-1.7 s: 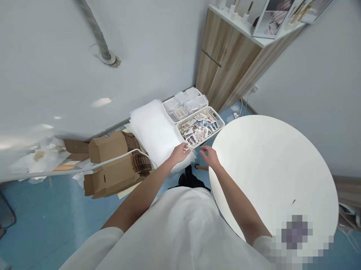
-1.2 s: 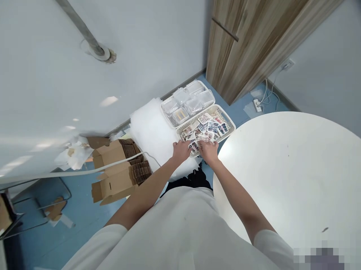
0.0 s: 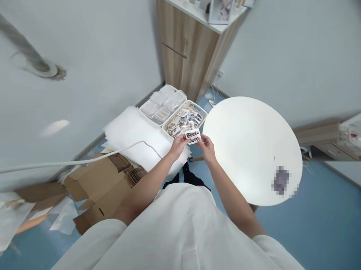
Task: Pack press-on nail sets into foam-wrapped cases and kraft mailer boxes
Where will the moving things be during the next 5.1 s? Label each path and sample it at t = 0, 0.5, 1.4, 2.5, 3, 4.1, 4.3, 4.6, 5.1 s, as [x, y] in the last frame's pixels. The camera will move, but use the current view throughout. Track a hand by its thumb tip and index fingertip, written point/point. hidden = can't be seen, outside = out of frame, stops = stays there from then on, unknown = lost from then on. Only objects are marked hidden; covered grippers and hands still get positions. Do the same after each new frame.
white card of dark press-on nails: [193, 137] [227, 162] [253, 169] [224, 150] [213, 142] [213, 133] stops
left hand: [191, 140]/[191, 138] [225, 163]/[223, 160] [249, 164]/[246, 164] [224, 145]/[222, 144] [207, 150]/[209, 143] [206, 141]/[209, 135] [206, 141]/[208, 135] [206, 143]/[207, 135] [205, 156]/[202, 149]
right hand: [200, 140]/[200, 136] [232, 164]/[227, 160] [254, 165]/[249, 160] [222, 158]/[224, 149] [211, 149]/[213, 143] [209, 145]/[211, 138] [209, 143]/[212, 137] [211, 143]/[215, 137] [224, 148]/[221, 144]

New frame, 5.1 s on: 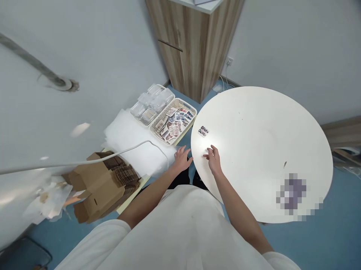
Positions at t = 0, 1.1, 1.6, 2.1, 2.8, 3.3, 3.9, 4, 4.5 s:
clear hinged plastic case: [148, 116] [148, 116] [148, 116] [143, 117] [153, 148] [188, 161] [230, 172] [239, 174] [247, 173]
left hand: [192, 157]/[190, 150] [144, 145]/[139, 139] [136, 112]/[135, 111] [136, 112]/[138, 113] [146, 147]/[145, 144] [179, 164]/[178, 157] [225, 172]/[222, 166] [233, 174]/[232, 169] [248, 171]/[244, 171]
right hand: [211, 150]/[211, 145] [155, 134]/[157, 130] [141, 114]/[143, 110] [142, 118]/[142, 113] [156, 146]/[161, 145] [194, 170]/[198, 166] [235, 183]/[238, 178] [243, 182]/[246, 179] [243, 186]/[248, 180]

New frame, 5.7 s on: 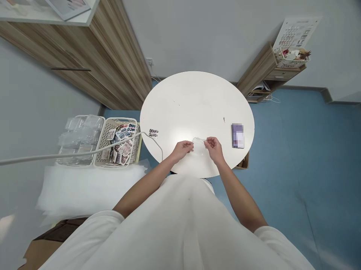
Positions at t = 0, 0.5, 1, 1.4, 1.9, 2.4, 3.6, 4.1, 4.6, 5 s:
left hand: [194, 147]/[193, 146] [192, 148]/[191, 149] [193, 159]/[191, 140] [198, 160]/[197, 145] [200, 161]/[196, 146] [196, 160]/[194, 147] [193, 155]/[191, 147] [158, 146]/[158, 143] [154, 140]/[152, 129] [154, 142]/[153, 130]
right hand: [205, 143]/[206, 140] [199, 158]/[200, 148] [200, 158]/[201, 149] [204, 155]/[205, 147] [206, 144]/[204, 144] unknown

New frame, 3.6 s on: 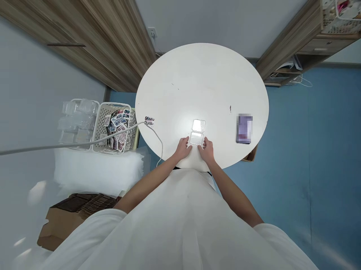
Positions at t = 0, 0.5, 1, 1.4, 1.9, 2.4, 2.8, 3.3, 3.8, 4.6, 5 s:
white card of dark press-on nails: [149, 121] [149, 121] [151, 122] [150, 122] [163, 135] [194, 143] [197, 138] [197, 138] [195, 142] [177, 153] [176, 156]
clear hinged plastic case: [197, 133] [198, 132] [198, 132] [198, 132] [198, 132] [198, 132] [198, 132] [198, 132] [196, 137] [180, 146] [177, 156]
left hand: [191, 147]/[190, 138] [155, 135]/[155, 131] [151, 128]/[149, 115] [150, 129]/[149, 116] [162, 141]/[163, 128] [189, 150]/[191, 138] [192, 145]/[194, 134] [193, 144]/[190, 134] [191, 142]/[189, 140] [172, 151]/[173, 147] [170, 155]/[171, 151]
right hand: [200, 146]/[205, 137] [171, 140]/[171, 131] [156, 127]/[160, 117] [157, 127]/[159, 118] [168, 142]/[173, 129] [196, 151]/[199, 139] [200, 146]/[201, 134] [200, 145]/[204, 134] [199, 148]/[201, 138] [187, 147]/[189, 139] [186, 153]/[185, 147]

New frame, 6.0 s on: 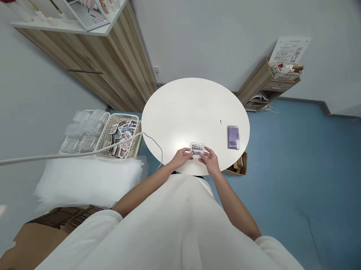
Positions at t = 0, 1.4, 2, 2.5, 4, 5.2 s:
white card of dark press-on nails: [197, 150] [151, 130] stops
clear hinged plastic case: [197, 150] [151, 130] stops
left hand: [194, 154]/[193, 152] [151, 134]/[148, 131] [150, 132]/[148, 129] [150, 135]/[144, 131] [99, 180]/[102, 178] [91, 181]/[98, 178]
right hand: [201, 154]/[204, 148] [154, 135]/[158, 129] [153, 134]/[158, 127] [152, 138]/[159, 128] [111, 184]/[110, 172] [103, 177]/[98, 176]

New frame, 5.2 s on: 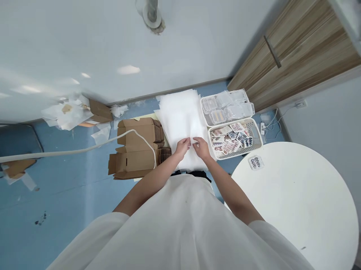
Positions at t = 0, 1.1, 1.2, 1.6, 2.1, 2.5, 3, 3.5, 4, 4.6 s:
white foam sheet: [183, 130] [237, 178] [246, 187] [262, 211] [251, 213] [254, 214] stops
left hand: [189, 139]/[191, 140] [223, 169]/[222, 156] [233, 174]/[232, 161] [255, 193]/[256, 182] [251, 197]/[253, 189] [252, 200]/[256, 193] [243, 211]/[249, 210] [244, 212]/[250, 210] [245, 201]/[251, 196] [245, 163]/[249, 156]
right hand: [195, 145]/[192, 139] [253, 204]/[254, 194] [260, 215]/[261, 205] [267, 236]/[271, 229] [258, 233]/[258, 226] [258, 236]/[261, 232] [247, 227]/[249, 222] [249, 228]/[252, 223] [252, 220]/[256, 216] [247, 172]/[254, 168]

